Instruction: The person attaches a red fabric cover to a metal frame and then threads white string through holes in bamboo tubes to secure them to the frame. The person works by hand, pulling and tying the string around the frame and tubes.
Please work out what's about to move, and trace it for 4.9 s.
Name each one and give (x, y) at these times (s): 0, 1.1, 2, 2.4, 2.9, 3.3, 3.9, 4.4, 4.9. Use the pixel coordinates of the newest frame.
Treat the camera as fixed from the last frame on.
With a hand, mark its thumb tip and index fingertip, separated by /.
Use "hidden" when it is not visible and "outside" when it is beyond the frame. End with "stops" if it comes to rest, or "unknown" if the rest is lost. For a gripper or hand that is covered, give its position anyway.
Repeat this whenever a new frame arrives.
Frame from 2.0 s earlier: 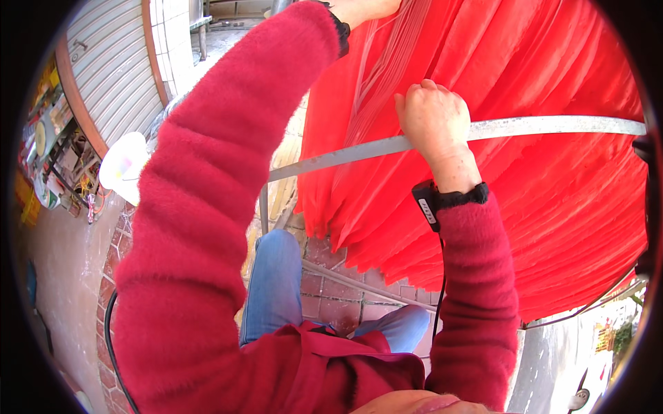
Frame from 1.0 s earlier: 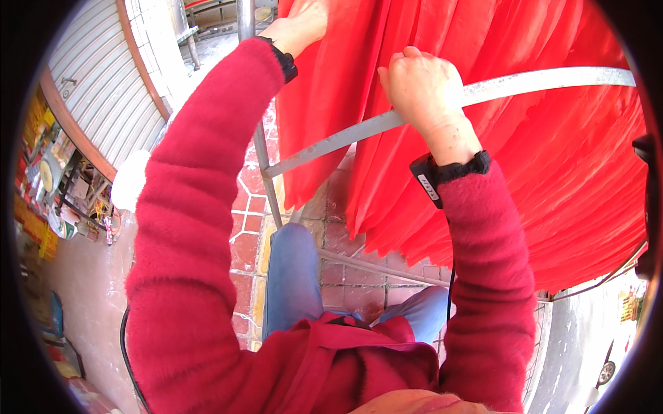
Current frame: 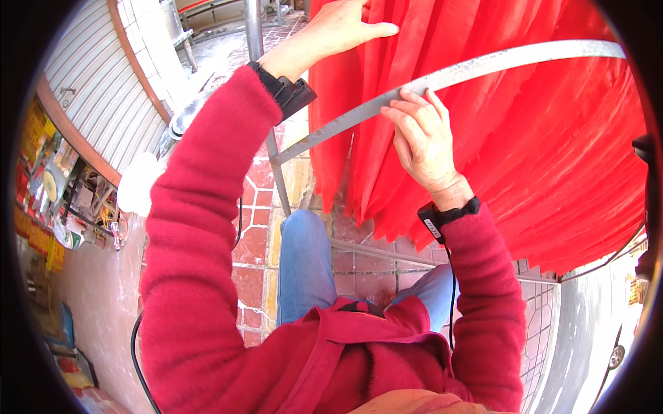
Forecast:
red pleated fabric with white strings: (378, 67) (378, 67) (423, 123) (427, 113) (430, 122) (439, 125) (438, 113) (428, 109) (412, 118)
left hand: (389, 29)/(360, 1) (395, 142)/(392, 141) (401, 151)/(399, 148) (401, 147)/(400, 144) (392, 145)/(392, 143) (418, 160)/(404, 134) (400, 135)/(403, 140) (414, 129)/(402, 112) (400, 125)/(399, 117)
right hand: (401, 128)/(386, 109) (414, 160)/(423, 144) (406, 152)/(403, 146) (402, 150)/(401, 148) (424, 148)/(421, 144) (426, 146)/(420, 143) (424, 146)/(420, 141) (420, 139)/(418, 133) (417, 131)/(416, 127)

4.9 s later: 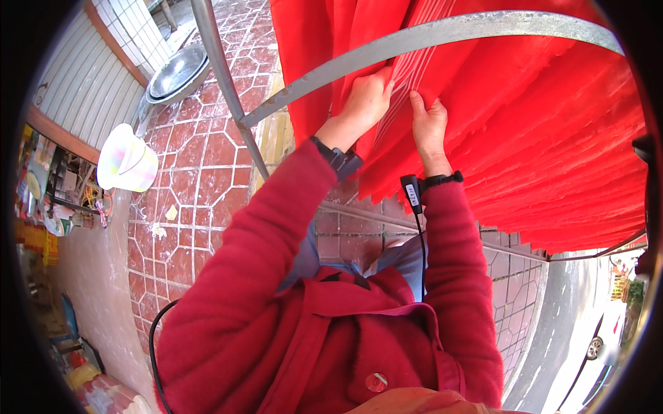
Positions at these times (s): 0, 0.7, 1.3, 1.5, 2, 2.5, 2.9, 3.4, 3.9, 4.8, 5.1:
red pleated fabric with white strings: (408, 78) (400, 89) (405, 81) (404, 81) (398, 82) (416, 56) (403, 70) (418, 70) (438, 18) (439, 20) (423, 26)
left hand: (392, 83)/(392, 73) (379, 77)/(378, 70) (393, 71)/(384, 60) (385, 66)/(373, 51) (388, 65)/(371, 52) (413, 62)/(392, 48) (386, 47)/(379, 44) (385, 40)/(375, 37) (415, 45)/(410, 28) (416, 36)/(410, 27) (384, 17)/(374, 10)

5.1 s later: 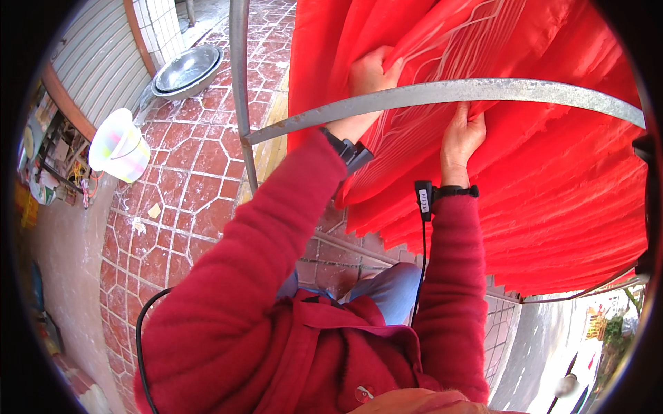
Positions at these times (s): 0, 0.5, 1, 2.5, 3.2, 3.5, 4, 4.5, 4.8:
red pleated fabric with white strings: (433, 70) (425, 113) (415, 122) (396, 122) (385, 141) (386, 134) (387, 139) (396, 144) (410, 138)
left hand: (402, 57)/(394, 49) (406, 66)/(398, 59) (399, 115)/(396, 104) (384, 126)/(382, 121) (372, 148)/(365, 142) (371, 153)/(365, 150) (359, 137)/(353, 132) (376, 177)/(369, 166) (404, 158)/(408, 153)
right hand: (464, 96)/(466, 92) (466, 99)/(467, 93) (428, 125)/(432, 120) (401, 127)/(404, 124) (394, 163)/(412, 160) (388, 159)/(394, 157) (410, 162)/(411, 161) (410, 161)/(412, 159) (415, 165)/(417, 163)

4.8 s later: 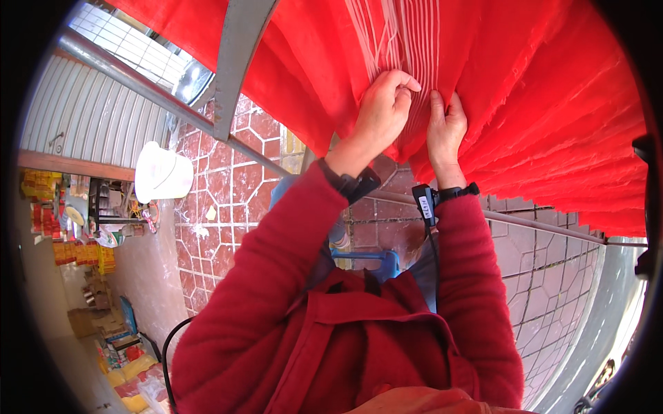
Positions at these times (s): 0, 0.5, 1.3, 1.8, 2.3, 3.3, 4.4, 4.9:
red pleated fabric with white strings: (409, 57) (407, 66) (422, 56) (403, 54) (394, 50) (372, 66) (387, 76) (381, 80)
left hand: (407, 88)/(410, 80) (382, 83)/(367, 52) (399, 72)/(405, 55) (360, 65)/(350, 44) (383, 86)/(372, 55) (375, 113)/(355, 89) (372, 102)/(359, 89) (346, 86)/(343, 84)
right hand: (433, 92)/(438, 88) (444, 91)/(446, 88) (444, 94)/(447, 91) (449, 92)/(451, 89) (415, 102)/(417, 97) (380, 110)/(380, 101) (406, 98)/(418, 86) (410, 88)/(411, 81)

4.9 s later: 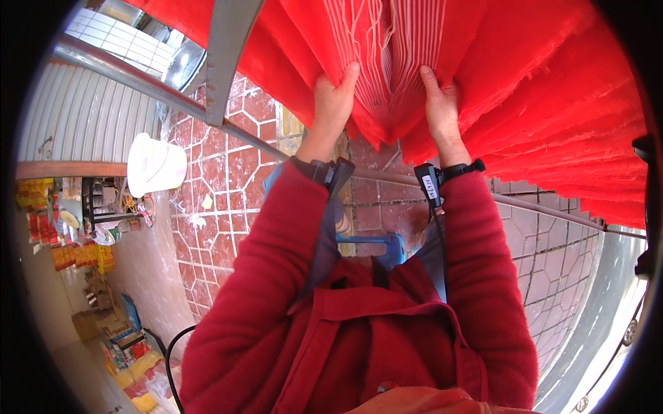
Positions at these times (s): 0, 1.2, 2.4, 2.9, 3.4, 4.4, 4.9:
red pleated fabric with white strings: (392, 57) (391, 27) outside (400, 7) (403, 38) (393, 36) (386, 40)
left hand: (354, 63)/(349, 60) (334, 26)/(324, 18) (356, 34)/(339, 17) (311, 26)/(305, 17) (369, 74)/(352, 60) (370, 80)/(355, 72) (338, 65)/(332, 69)
right hand: (424, 66)/(424, 58) (437, 44)/(434, 36) outside (477, 3)/(473, 2) (447, 36)/(445, 34) (395, 75)/(410, 66) (422, 63)/(423, 61)

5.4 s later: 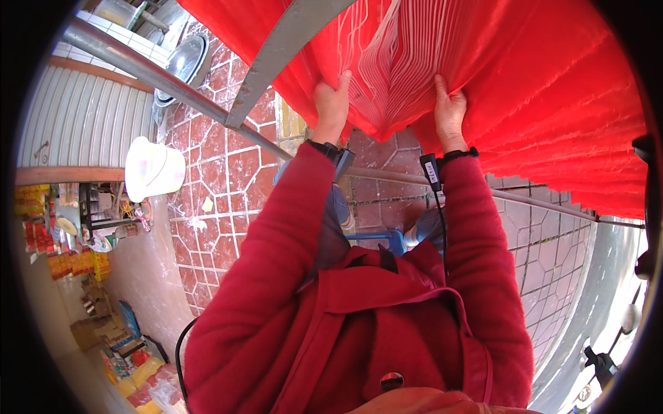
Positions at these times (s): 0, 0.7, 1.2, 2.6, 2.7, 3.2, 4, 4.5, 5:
red pleated fabric with white strings: (396, 57) (401, 74) (399, 85) (406, 94) (407, 92) (417, 91) (407, 38) (407, 38) (403, 16)
left hand: (349, 71)/(341, 75) (368, 113)/(354, 112) (347, 119)/(334, 125) (384, 145)/(384, 140) (379, 148)/(378, 149) (400, 141)/(399, 137) (393, 105)/(390, 92) (371, 57)/(338, 29) (397, 58)/(390, 38)
right hand: (436, 75)/(438, 71) (422, 108)/(422, 107) (431, 112)/(432, 109) (421, 146)/(417, 142) (424, 143)/(420, 140) (424, 144)/(424, 143) (424, 126)/(428, 111) (433, 56)/(456, 41) (435, 50)/(421, 39)

